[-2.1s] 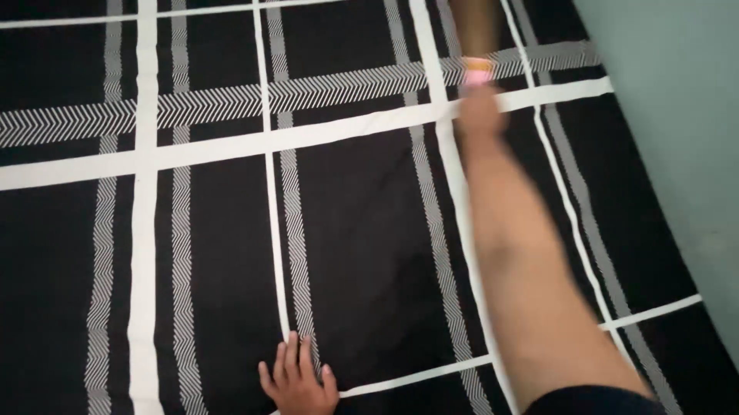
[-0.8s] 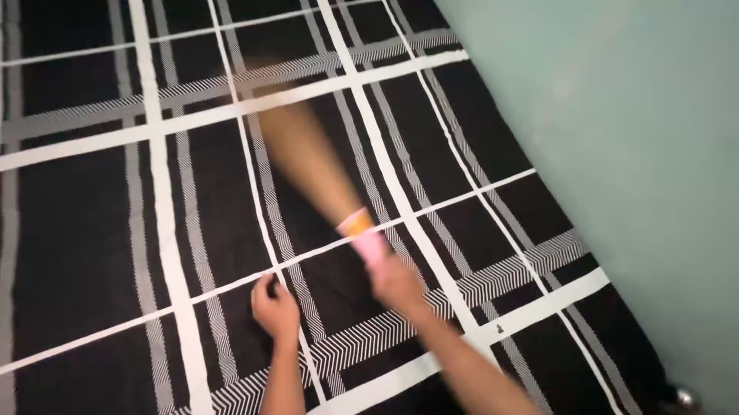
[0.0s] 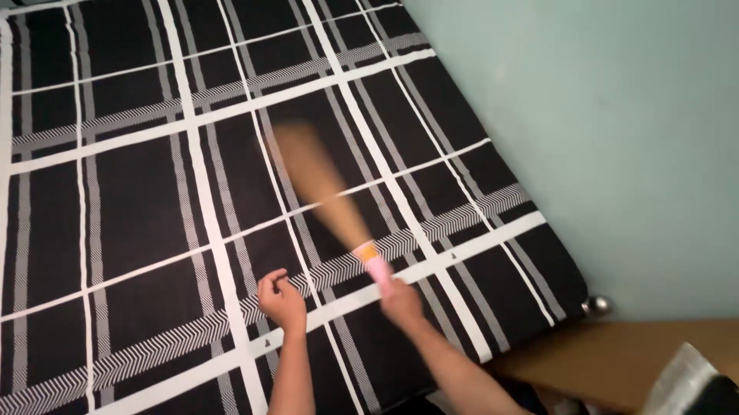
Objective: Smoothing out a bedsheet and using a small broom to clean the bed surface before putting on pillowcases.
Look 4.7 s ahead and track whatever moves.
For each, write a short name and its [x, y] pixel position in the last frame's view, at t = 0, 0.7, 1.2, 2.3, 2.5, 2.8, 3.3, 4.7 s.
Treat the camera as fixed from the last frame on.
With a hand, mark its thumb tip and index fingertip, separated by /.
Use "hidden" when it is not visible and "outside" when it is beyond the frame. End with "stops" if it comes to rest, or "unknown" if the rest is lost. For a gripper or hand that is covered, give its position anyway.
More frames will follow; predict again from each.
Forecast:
small stick broom with pink handle: [339, 214] [420, 216] [538, 300] [459, 276] [461, 295] [519, 330] [458, 225] [453, 224]
left hand: [277, 280]/[283, 272] [283, 301]/[291, 292] [280, 311]/[290, 304] [309, 327]/[319, 323] [314, 326]/[325, 321] [332, 312]/[342, 307] [386, 275]/[392, 269] [487, 260]/[492, 257]
right hand: [385, 286]/[386, 277] [428, 306]/[435, 302] [496, 355]/[510, 354] [436, 369]/[454, 356] [445, 373]/[460, 364] [449, 368]/[468, 367] [455, 283]/[468, 280] [566, 259]/[574, 268]

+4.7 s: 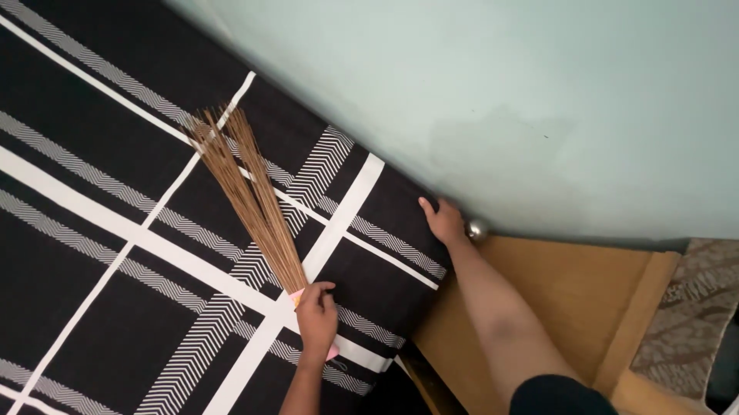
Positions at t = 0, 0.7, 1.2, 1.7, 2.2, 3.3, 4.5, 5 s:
small stick broom with pink handle: [268, 236] [268, 236] [268, 236] [268, 236] [274, 252] [117, 44] outside outside
left hand: [325, 294]/[330, 284] [283, 306]/[289, 297] [286, 331]/[293, 321] [250, 369]/[257, 359] outside [26, 349]/outside outside [13, 304]/outside
right hand: [421, 199]/[435, 197] [395, 175]/[411, 185] [447, 240]/[452, 241] [417, 233]/[436, 231] [292, 351]/[306, 330] [164, 143]/[169, 114] outside outside

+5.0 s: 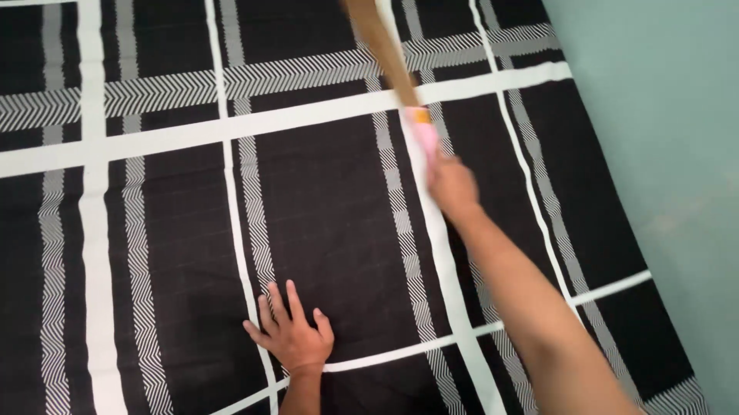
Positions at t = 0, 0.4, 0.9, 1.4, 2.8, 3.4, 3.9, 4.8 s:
small stick broom with pink handle: [396, 71] [603, 211] [371, 355] outside outside outside outside outside
left hand: [317, 311]/[289, 283] [332, 309]/[283, 281] outside outside unknown
right hand: [432, 164]/[440, 144] [601, 311]/[617, 294] outside outside outside outside outside unknown

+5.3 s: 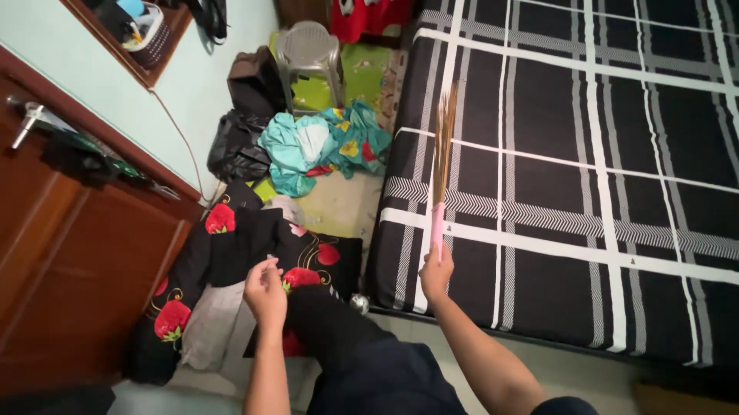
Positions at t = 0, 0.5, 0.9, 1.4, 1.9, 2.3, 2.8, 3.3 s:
small stick broom with pink handle: [441, 179] [438, 150] [437, 73] [453, 17] [482, 39] [484, 17] outside outside
left hand: [271, 265]/[274, 261] [260, 219]/[265, 216] [273, 118]/[277, 117] [332, 29]/[335, 32] outside/[368, 1] outside outside outside
right hand: [435, 244]/[430, 241] [422, 212]/[420, 210] [416, 123]/[415, 123] [431, 64]/[428, 67] [448, 74]/[452, 78] [442, 49]/[440, 53] [452, 19]/[454, 23] outside

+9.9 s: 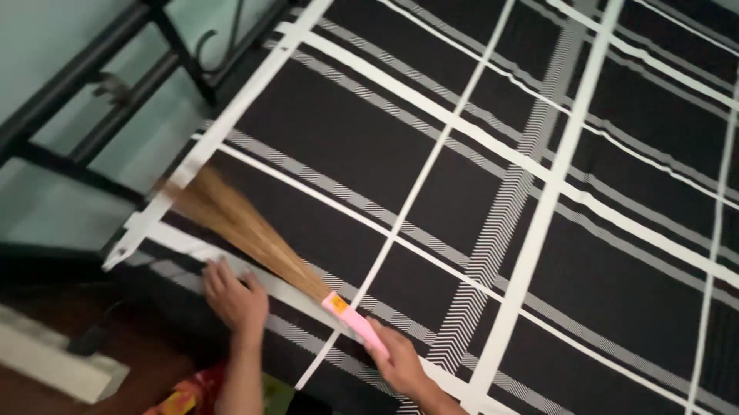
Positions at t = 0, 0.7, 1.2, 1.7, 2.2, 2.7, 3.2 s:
small stick broom with pink handle: [286, 267] [367, 212] [461, 163] [546, 104] [431, 30] [476, 44] [335, 130]
left hand: [247, 270]/[220, 257] [323, 204]/[306, 183] [370, 196]/[354, 170] [362, 139]/[345, 112] [363, 136]/[350, 108] [361, 135]/[347, 105] [256, 120]/[228, 103]
right hand: [377, 339]/[379, 316] [415, 316]/[419, 297] [460, 248]/[468, 237] [525, 186]/[533, 178] [446, 95]/[452, 87] [451, 125]/[460, 116] [401, 206]/[398, 199]

